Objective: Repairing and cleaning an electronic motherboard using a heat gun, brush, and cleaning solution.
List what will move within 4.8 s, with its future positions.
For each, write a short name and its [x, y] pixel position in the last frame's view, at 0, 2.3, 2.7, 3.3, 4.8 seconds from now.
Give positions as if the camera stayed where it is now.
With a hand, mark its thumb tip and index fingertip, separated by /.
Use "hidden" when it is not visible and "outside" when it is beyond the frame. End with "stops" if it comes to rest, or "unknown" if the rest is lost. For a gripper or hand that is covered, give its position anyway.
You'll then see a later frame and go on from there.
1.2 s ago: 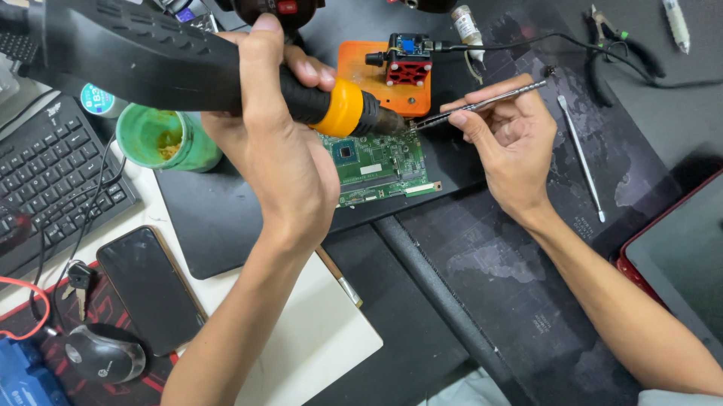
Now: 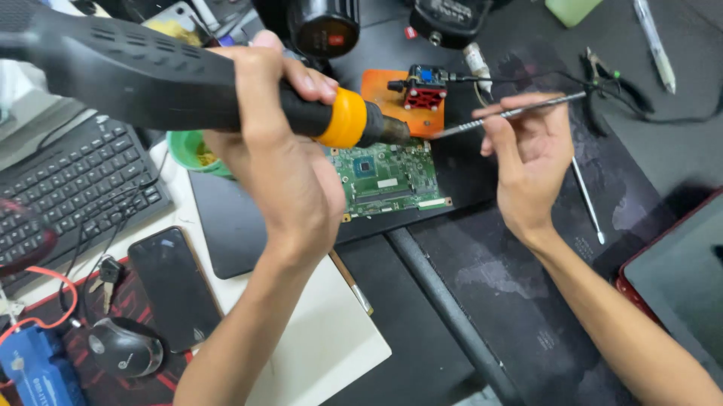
black heat gun with yellow collar: [203, 90] hidden hidden outside outside
metal tweezers: [508, 114] [213, 129] [311, 160] [478, 87] [466, 87]
right hand: [493, 116]/[508, 108] [226, 159]/[204, 156] [321, 179]/[315, 167] [453, 107]/[461, 50] [447, 105]/[449, 59]

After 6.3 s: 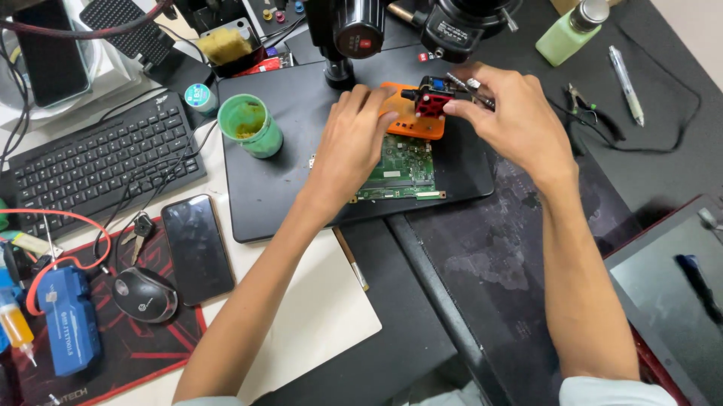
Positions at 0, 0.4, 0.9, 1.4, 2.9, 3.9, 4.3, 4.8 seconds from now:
metal tweezers: [472, 91] [474, 121] [470, 134] [478, 128] [462, 125] [458, 123] stops
small red cooling fan: [432, 99] [434, 133] [432, 150] [441, 146] [434, 127] [429, 125] stops
orange rectangular block: [409, 115] [408, 97] [408, 97] [414, 101] [413, 86] stops
left hand: [394, 117]/[391, 93] [404, 127]/[404, 121] [400, 152]/[393, 129] [395, 130]/[402, 79] [429, 151]/[422, 108] [399, 138]/[396, 124] stops
right hand: [449, 109]/[454, 76] [450, 132]/[446, 111] [445, 148]/[444, 125] [456, 141]/[454, 121] [442, 150]/[447, 107] [434, 149]/[442, 111] [434, 151]/[442, 112] [435, 158]/[440, 114]

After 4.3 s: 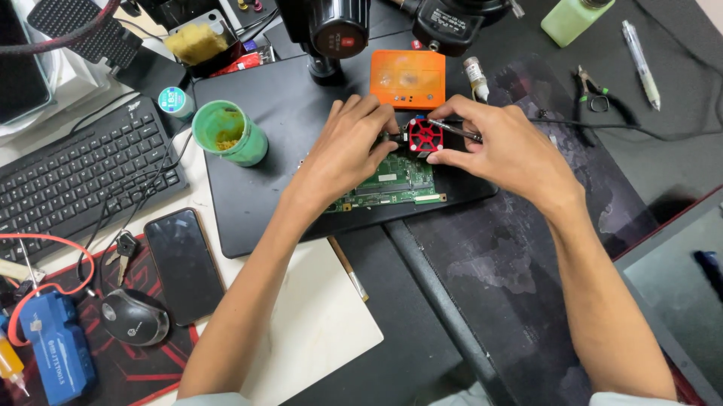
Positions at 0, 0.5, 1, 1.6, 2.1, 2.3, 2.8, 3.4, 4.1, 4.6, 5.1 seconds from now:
metal tweezers: [455, 130] [453, 131] [481, 127] [516, 174] [501, 181] [512, 204] stops
small red cooling fan: [425, 135] [423, 140] [426, 141] [425, 140] [418, 151] stops
white tissue: hidden hidden hidden hidden hidden hidden outside outside [636, 281] [541, 269] [548, 311]
green pump bottle with metal lid: [575, 18] [575, 18] [575, 18] [575, 18] [575, 18] [575, 18] [575, 18] [575, 18] [575, 18] [584, 19] [584, 49]
left hand: [392, 149]/[389, 134] [394, 153]/[390, 134] [394, 155]/[389, 134] [413, 160]/[402, 138] [397, 216]/[388, 207] [434, 223]/[426, 215] [696, 362]/[710, 341] outside [642, 273]/[639, 196] [590, 43]/[553, 1] [580, 74]/[558, 36]
right hand: [432, 162]/[439, 120] [433, 169]/[437, 121] [457, 150]/[476, 116] [517, 187]/[525, 168] [509, 194]/[516, 175] [512, 237]/[512, 208] outside outside [638, 249]/[645, 243] [508, 271]/[532, 238] [549, 256]/[549, 253]

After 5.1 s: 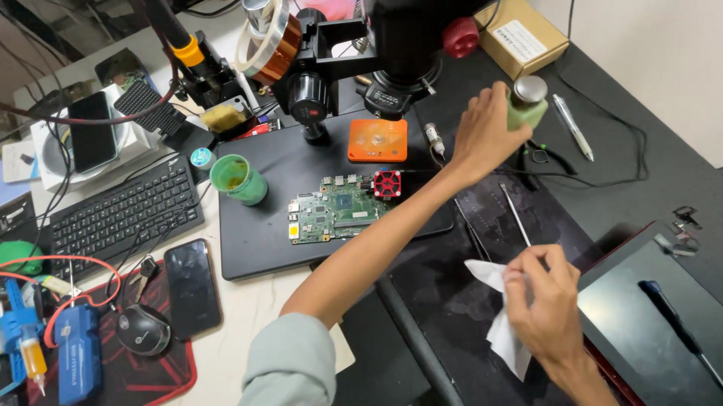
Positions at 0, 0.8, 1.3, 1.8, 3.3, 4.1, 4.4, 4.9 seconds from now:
white tissue: [503, 316] [509, 279] [532, 252] [489, 226] [487, 209] [488, 207] [489, 204] [497, 194]
green pump bottle with metal lid: [525, 107] [452, 212] [461, 228] [452, 207] [446, 203] [444, 204] [446, 200] [460, 185]
left hand: [527, 126]/[506, 98] [447, 240]/[445, 198] [454, 254]/[459, 207] [456, 233]/[449, 189] [449, 232]/[440, 185] [446, 230]/[438, 184] [447, 230]/[439, 184] [463, 210]/[454, 167]
right hand: [506, 271]/[507, 269] [468, 226]/[469, 189] [507, 197]/[504, 176] [493, 210]/[497, 186] [482, 230]/[460, 194] [487, 223]/[458, 193] [487, 221]/[458, 190] [502, 195]/[484, 170]

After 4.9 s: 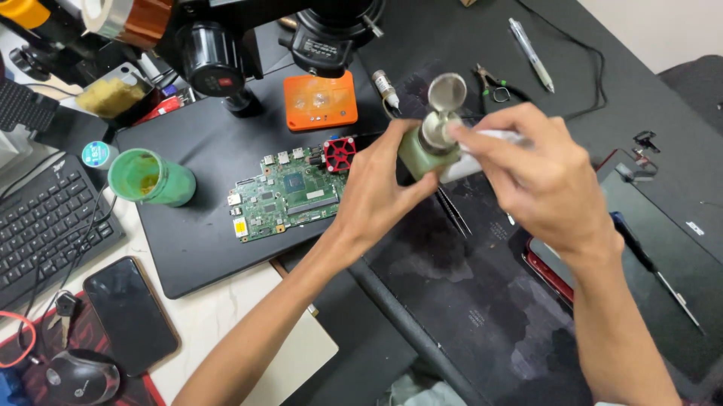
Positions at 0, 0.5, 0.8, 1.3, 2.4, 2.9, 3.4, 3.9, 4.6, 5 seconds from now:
small red cooling fan: [339, 155] [339, 155] [339, 155] [349, 155] [342, 88] [326, 85] stops
green motherboard: [289, 193] [289, 193] [289, 193] [289, 193] [289, 193] [279, 188] [274, 186] [279, 186] [276, 191] [275, 193]
white tissue: [477, 155] [568, 141] [563, 152] [539, 161] [467, 188] [387, 207] [374, 212] [384, 184] [375, 220] [382, 213]
green pump bottle with metal lid: [428, 147] [445, 64] stops
left hand: [435, 174]/[419, 126] [447, 83]/[429, 46] [446, 107]/[419, 54] [354, 180]/[351, 134] [329, 111]/[334, 67] [310, 222]/[277, 148] [309, 224]/[274, 151] [305, 226]/[281, 150] [281, 227]/[287, 154] [281, 227]/[288, 156]
right hand: [480, 153]/[458, 127] [583, 105]/[574, 83] [570, 115]/[558, 95] [543, 128]/[527, 110] [457, 160]/[438, 145] [369, 174]/[350, 162] [357, 192]/[326, 170] [367, 166]/[339, 150] [362, 205]/[331, 183] [371, 205]/[337, 186]

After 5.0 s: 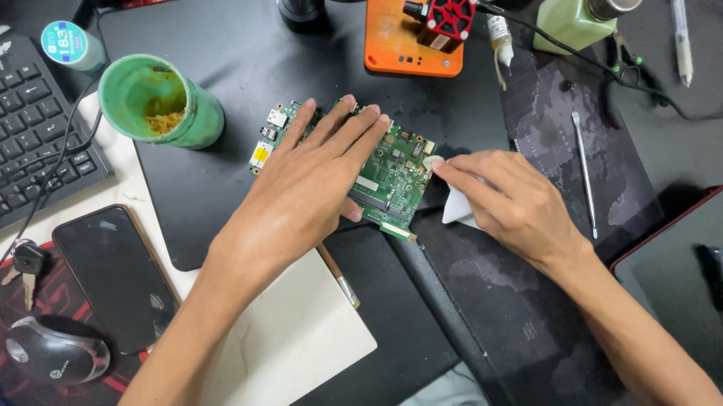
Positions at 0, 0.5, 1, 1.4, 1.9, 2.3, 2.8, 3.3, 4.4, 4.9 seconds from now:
green motherboard: [361, 173] [364, 169] [364, 166] [366, 166] [368, 155] [366, 155] [366, 155] [369, 154] [372, 163] [371, 168]
white tissue: [459, 203] [486, 202] [452, 206] [515, 215] stops
wooden-handled brush: [338, 275] [338, 275] [338, 275] [338, 275] [338, 230] [349, 255] outside outside [491, 168] [497, 174]
left hand: [347, 208]/[382, 120] [355, 207]/[383, 113] [355, 208]/[381, 111] [354, 211]/[381, 113] [357, 207]/[388, 112] [356, 211]/[387, 112] [363, 208]/[389, 114] stops
right hand: [466, 201]/[436, 173] [473, 175]/[463, 148] [442, 169]/[428, 161] [475, 188]/[478, 169] [360, 284]/[343, 244] [403, 296]/[387, 249] outside outside [450, 180]/[457, 170] [464, 171]/[474, 159]

